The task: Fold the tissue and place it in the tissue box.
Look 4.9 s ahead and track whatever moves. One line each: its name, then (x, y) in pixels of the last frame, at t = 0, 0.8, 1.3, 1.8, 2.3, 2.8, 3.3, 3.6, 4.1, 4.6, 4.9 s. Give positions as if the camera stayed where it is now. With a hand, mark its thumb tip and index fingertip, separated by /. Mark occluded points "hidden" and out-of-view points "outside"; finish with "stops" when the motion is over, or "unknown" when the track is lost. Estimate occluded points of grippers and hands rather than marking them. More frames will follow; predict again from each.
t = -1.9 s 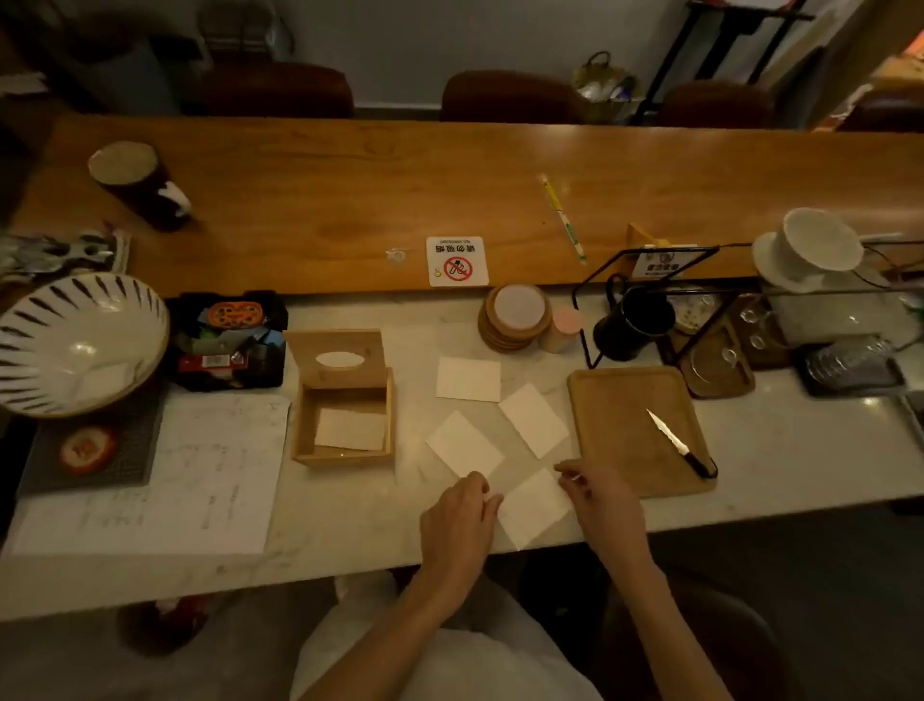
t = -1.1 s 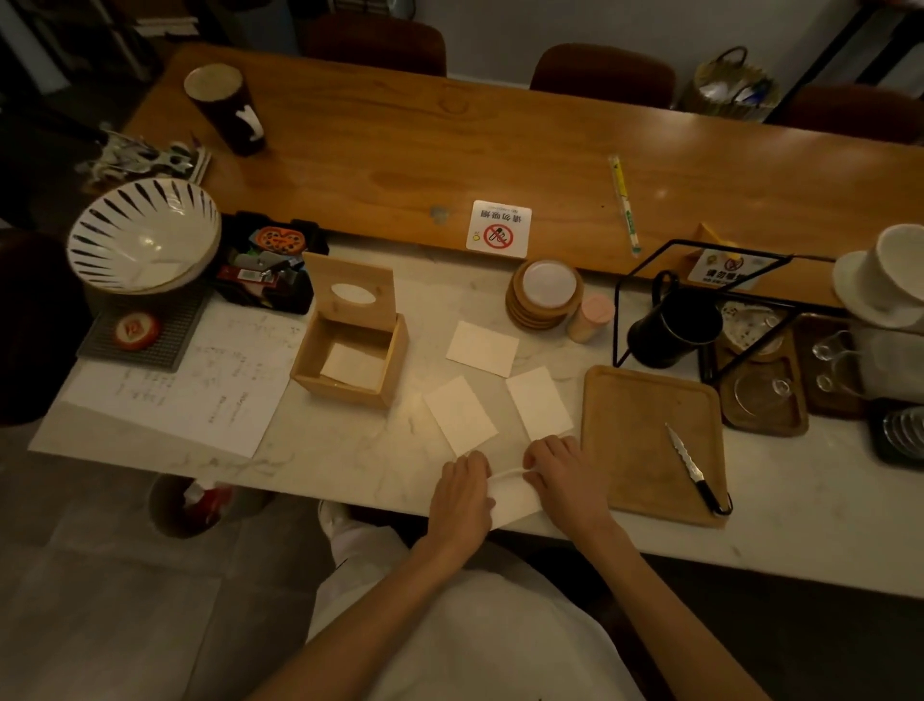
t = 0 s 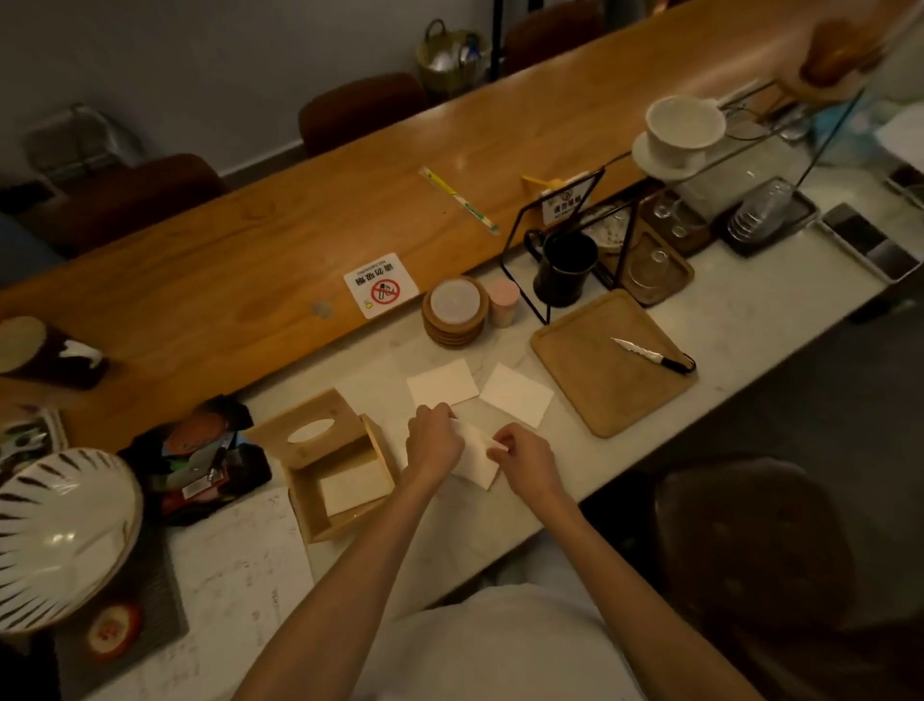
white folded tissue: (475, 452) (475, 458) (522, 400) (516, 395) (523, 380) (481, 404) (470, 404) (450, 380) (451, 400) (476, 425) (475, 432)
left hand: (445, 430)/(451, 415) (443, 435)/(452, 417) (506, 379)/(511, 370) (495, 385)/(506, 363) (503, 377)/(508, 372) (463, 418)/(467, 409) (449, 414)/(445, 395) (425, 385)/(412, 362) (432, 415)/(420, 394) (455, 441)/(455, 416) (457, 448)/(457, 430)
right hand: (490, 450)/(495, 444) (492, 446)/(491, 441) (540, 401)/(539, 394) (531, 407)/(533, 386) (535, 390)/(533, 382) (506, 402)/(506, 395) (495, 403)/(493, 388) (468, 385)/(471, 370) (472, 402)/(470, 381) (501, 433)/(498, 394) (491, 425)/(498, 400)

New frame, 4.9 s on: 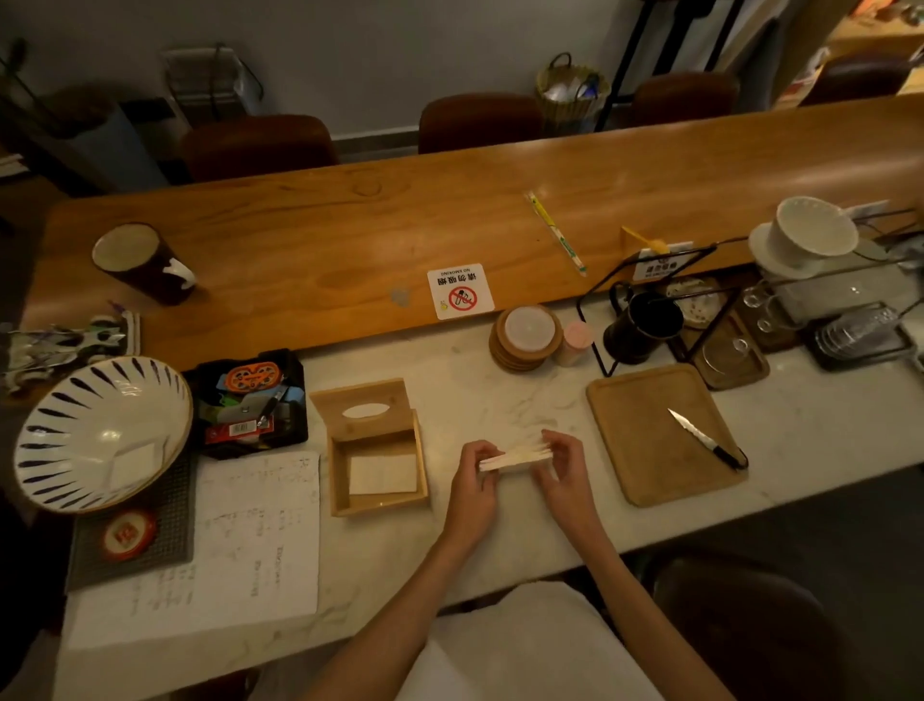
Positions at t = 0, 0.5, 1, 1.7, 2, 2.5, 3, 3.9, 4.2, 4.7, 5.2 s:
white folded tissue: (515, 460) (511, 471) (510, 471) (521, 492) (525, 508) (498, 514) (398, 451) (360, 475) (366, 481) (364, 483) (379, 478)
left hand: (491, 468)/(497, 452) (491, 481)/(494, 454) (492, 480)/(499, 463) (502, 481)/(491, 471) (513, 494)/(509, 482) (467, 499)/(473, 481) (387, 494)/(401, 461) (327, 477)/(327, 447) (330, 482)/(330, 450) (331, 484)/(330, 450) (351, 474)/(359, 451)
right hand: (533, 458)/(545, 436) (536, 469)/(539, 432) (537, 468)/(527, 452) (538, 483)/(534, 475) (530, 501)/(513, 489) (506, 508)/(496, 499) (405, 456)/(392, 434) (378, 460)/(351, 440) (381, 473)/(368, 465) (378, 489)/(361, 456) (386, 459)/(403, 444)

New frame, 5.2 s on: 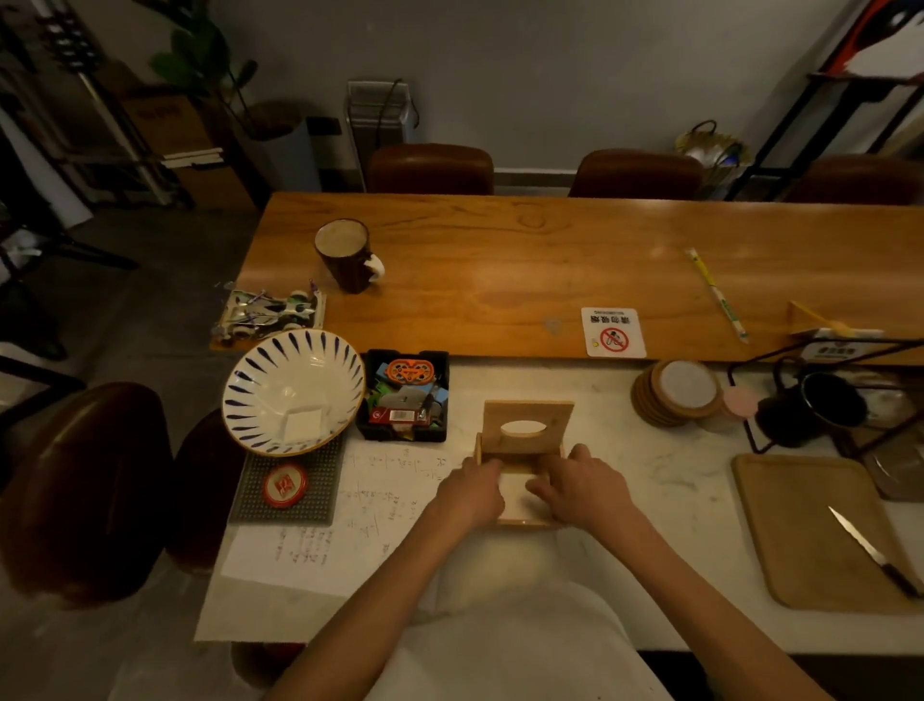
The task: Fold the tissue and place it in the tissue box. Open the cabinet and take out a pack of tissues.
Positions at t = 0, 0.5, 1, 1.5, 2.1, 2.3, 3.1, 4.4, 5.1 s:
white cabinet door: hidden hidden hidden hidden hidden hidden (483, 679) (442, 698) outside
left hand: (493, 484)/(499, 464) (487, 499)/(485, 481) (478, 436)/(479, 428) (472, 421)/(500, 430) (464, 418)/(454, 427) (485, 549)/(443, 506) (513, 615)/(496, 561) (494, 641)/(481, 608) outside
right hand: (532, 480)/(544, 469) (530, 503)/(543, 482) (612, 437)/(608, 427) (606, 433)/(572, 447) (597, 437)/(587, 456) (608, 590)/(639, 544) (631, 603)/(632, 560) (650, 645)/(648, 607) outside

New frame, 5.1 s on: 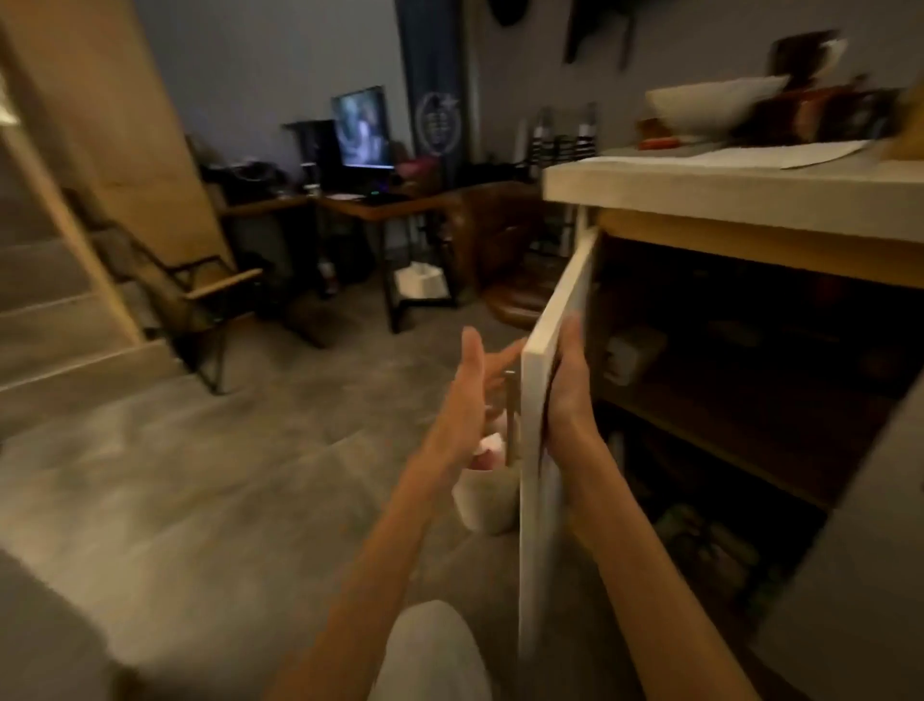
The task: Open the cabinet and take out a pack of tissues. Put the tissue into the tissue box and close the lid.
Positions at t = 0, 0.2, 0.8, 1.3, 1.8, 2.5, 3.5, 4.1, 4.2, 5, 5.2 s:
white cabinet door: (552, 434) (513, 422) (487, 405) (485, 398) (487, 400) (485, 415) (687, 391) (669, 396) (667, 388) stops
thick pack of white tissues: (635, 347) (635, 347) (635, 347) (635, 343) (636, 337) (531, 283) outside outside outside outside outside
left hand: (494, 328)/(545, 347) (481, 303)/(473, 317) (563, 274)/(532, 262) (561, 271)/(530, 260) (559, 270)/(527, 257) (438, 282)/(469, 277) (873, 361)/(785, 303) (877, 366)/(799, 297) (866, 362)/(807, 306) outside outside
right hand: (571, 311)/(530, 326) (544, 336)/(522, 329) (670, 348)/(664, 353) (650, 343)/(650, 350) (638, 330)/(643, 334) (542, 295)/(535, 289) outside outside outside outside outside

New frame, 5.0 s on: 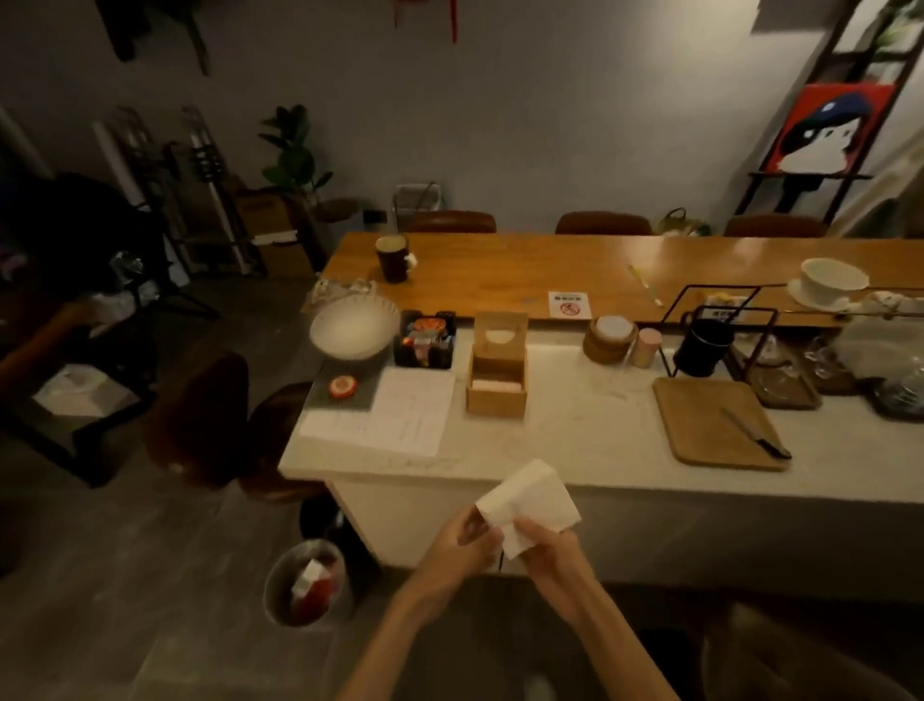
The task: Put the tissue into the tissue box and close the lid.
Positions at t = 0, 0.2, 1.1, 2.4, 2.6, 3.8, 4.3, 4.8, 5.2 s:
thick pack of white tissues: (528, 506) (551, 442) (540, 427) (541, 424) (533, 425) (486, 370) (484, 372) (495, 361) (498, 371)
left hand: (513, 531)/(502, 506) (537, 465)/(530, 446) (530, 450)/(521, 419) (528, 443)/(533, 426) (523, 443)/(527, 420) (468, 388)/(469, 371) (466, 389)/(468, 375) (475, 383)/(487, 356) (479, 377)/(484, 381)
right hand: (507, 532)/(514, 504) (551, 470)/(569, 442) (549, 452)/(572, 415) (557, 446)/(542, 428) (543, 452)/(530, 429) (485, 377)/(485, 384) (494, 379)/(489, 383) (516, 365)/(507, 357) (515, 379)/(514, 382)

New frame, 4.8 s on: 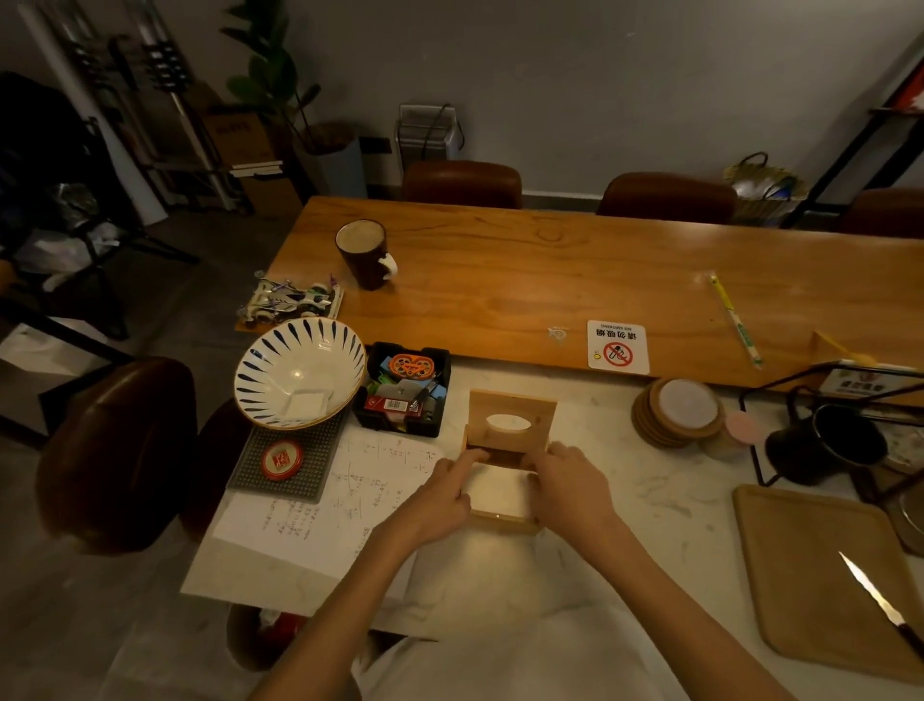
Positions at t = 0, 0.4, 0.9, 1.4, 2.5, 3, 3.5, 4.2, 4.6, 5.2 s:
wooden tissue box with hinged lid: (504, 481) (501, 482) (512, 497) stops
thick pack of white tissues: (500, 490) (503, 490) (517, 506) (517, 508) (519, 511) (519, 511) (519, 511) (519, 511) (519, 511) hidden
left hand: (467, 495)/(489, 450) (475, 478)/(484, 471) (486, 496)/(481, 487) (489, 501)/(482, 490) (476, 485)/(488, 475) (476, 483)/(488, 464) (476, 431)/(497, 467) (487, 497)/(491, 457) (487, 499)/(481, 457) (484, 500)/(474, 457)
right hand: (533, 473)/(520, 451) (529, 485)/(528, 479) (547, 490)/(540, 482) (543, 497)/(542, 491) (566, 472)/(542, 462) (584, 467)/(555, 472) (573, 424)/(548, 445) (554, 503)/(552, 448) (551, 500)/(552, 448) (512, 489)/(510, 507)

